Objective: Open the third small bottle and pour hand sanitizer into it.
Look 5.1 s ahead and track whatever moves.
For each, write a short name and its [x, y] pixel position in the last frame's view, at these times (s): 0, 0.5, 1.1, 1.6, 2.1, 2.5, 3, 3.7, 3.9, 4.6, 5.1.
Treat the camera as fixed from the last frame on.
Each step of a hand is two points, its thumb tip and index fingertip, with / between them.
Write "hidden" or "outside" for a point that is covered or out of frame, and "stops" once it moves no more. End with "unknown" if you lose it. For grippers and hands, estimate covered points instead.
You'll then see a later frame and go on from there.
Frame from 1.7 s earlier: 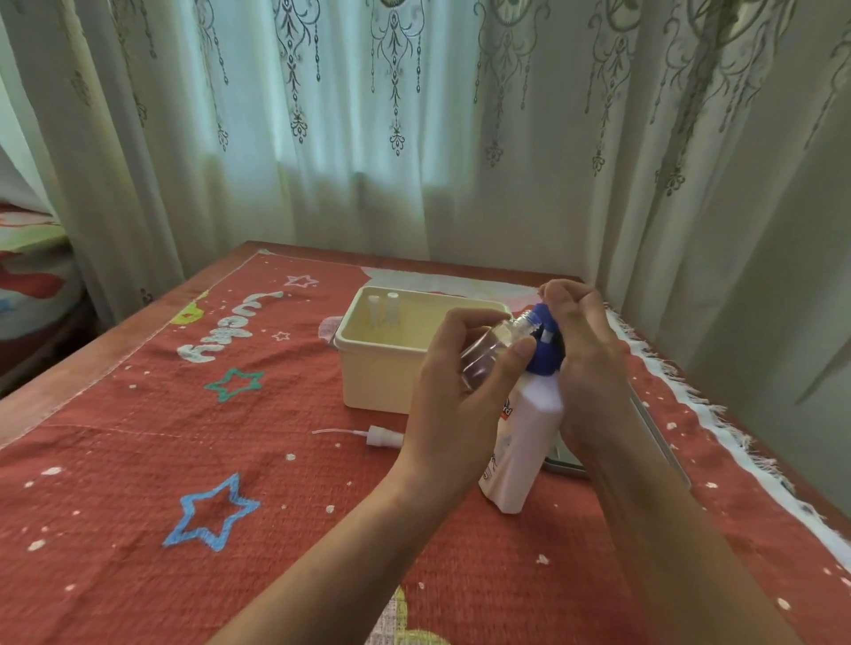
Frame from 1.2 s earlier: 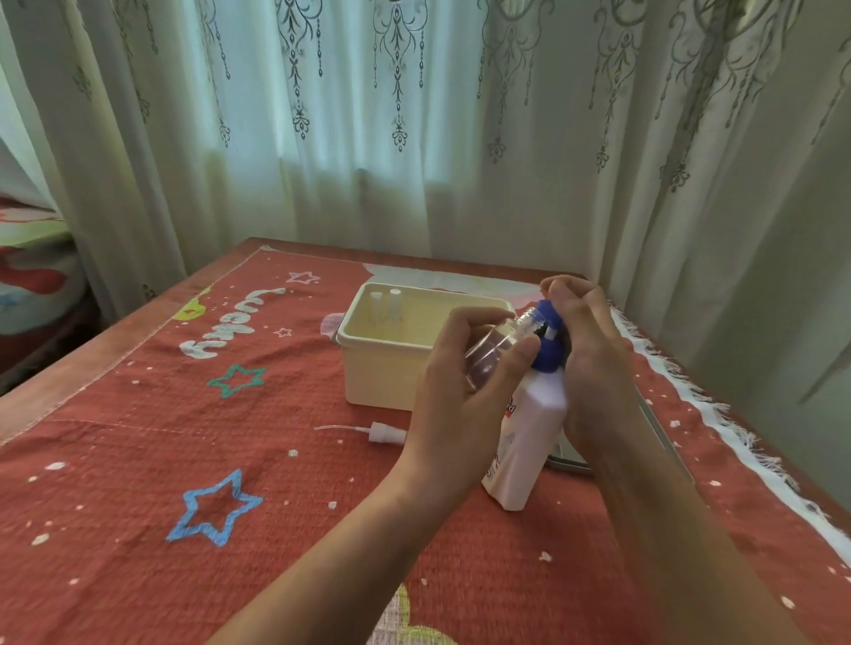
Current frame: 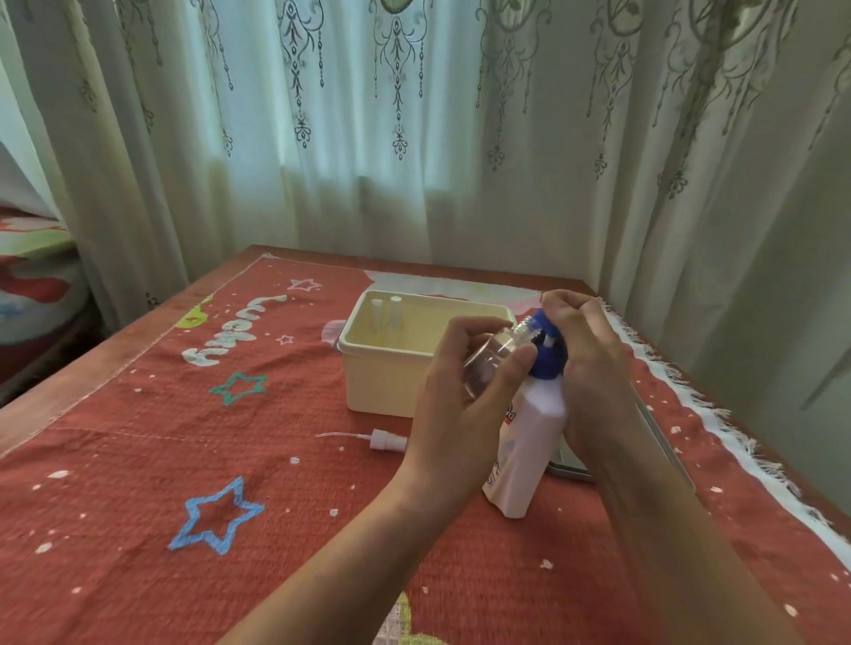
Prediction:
right hand: [549, 297]/[542, 303] [545, 305]/[538, 304] [566, 283]/[530, 299] [556, 291]/[539, 299] [545, 302]/[539, 306] [544, 304]/[542, 297] [549, 302]/[547, 300] [542, 303]/[551, 302] [550, 297]/[547, 298] [544, 306]/[542, 299] [552, 299]/[544, 294]

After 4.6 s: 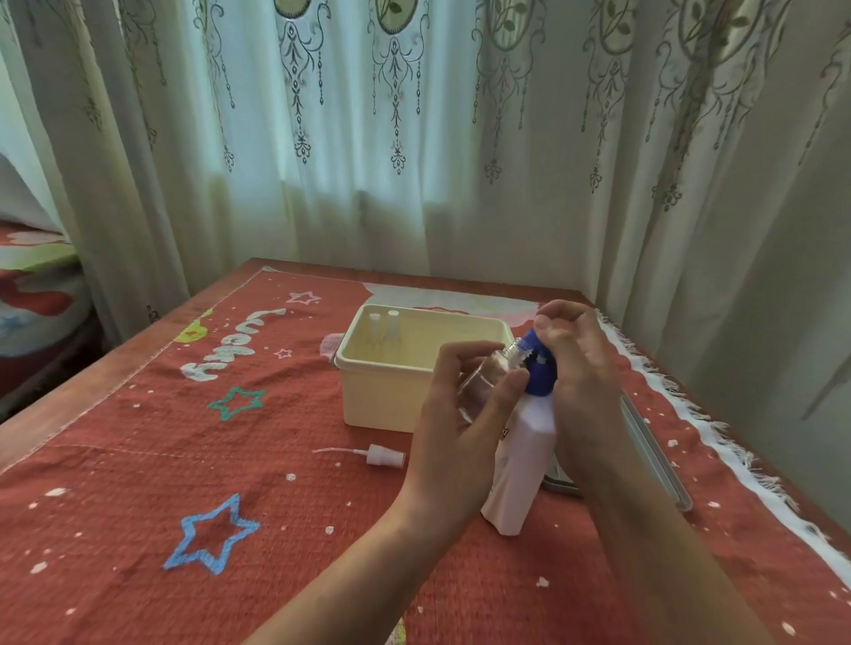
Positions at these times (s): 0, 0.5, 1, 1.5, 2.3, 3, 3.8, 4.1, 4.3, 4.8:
right hand: [537, 323]/[534, 317] [544, 316]/[536, 312] [544, 317]/[532, 315] [539, 324]/[528, 326] [546, 312]/[517, 322] [544, 310]/[524, 328] [558, 317]/[530, 325] [508, 374]/[527, 322] [507, 369]/[530, 323] [508, 365]/[527, 322]

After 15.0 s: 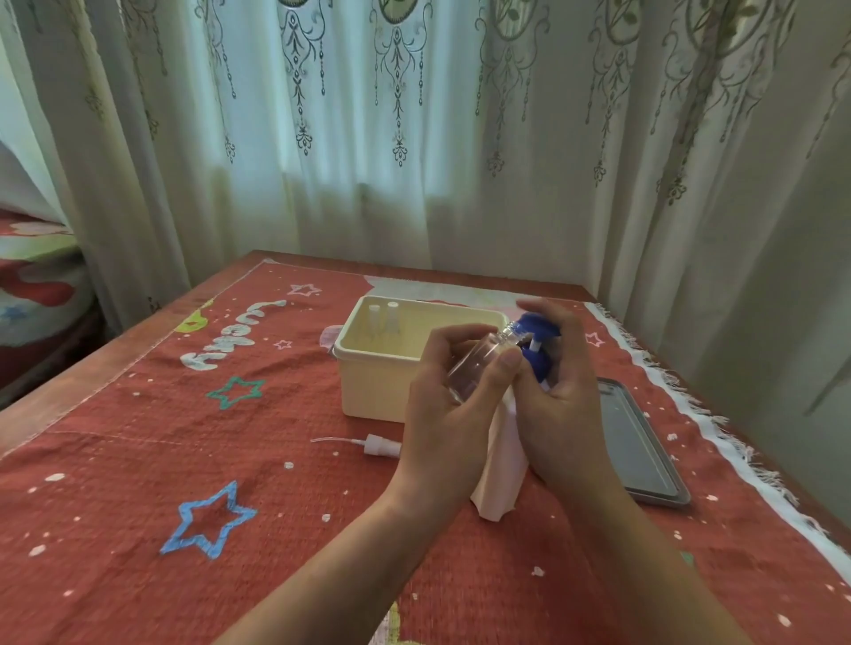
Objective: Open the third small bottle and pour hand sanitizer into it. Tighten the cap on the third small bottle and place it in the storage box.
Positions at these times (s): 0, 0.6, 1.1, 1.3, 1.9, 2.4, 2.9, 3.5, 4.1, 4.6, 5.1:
small clear bottle: [479, 364] [476, 370] [468, 357] [466, 347] [351, 373] [341, 407] [366, 427] [367, 438] stops
white spray cap with tube: [379, 446] [379, 446] [379, 446] [379, 446] [379, 446] [378, 445] [430, 363] [388, 387] [380, 395] [380, 391] [375, 388]
left hand: [513, 353]/[498, 329] [513, 357]/[497, 335] [494, 352]/[484, 333] [486, 344]/[477, 320] [364, 373]/[362, 350] [350, 406]/[348, 386] [373, 430]/[374, 407] [381, 435]/[385, 411] [382, 432]/[386, 411] [379, 430]/[385, 411] [377, 426]/[386, 406]
right hand: [505, 351]/[521, 306] [504, 355]/[514, 318] [501, 348]/[542, 282] [496, 350]/[541, 288] [402, 364]/[391, 329] [367, 441]/[376, 435] [415, 368]/[422, 360] [378, 390]/[385, 381] [356, 403]/[387, 400] [363, 403]/[385, 397] [360, 405]/[372, 390]

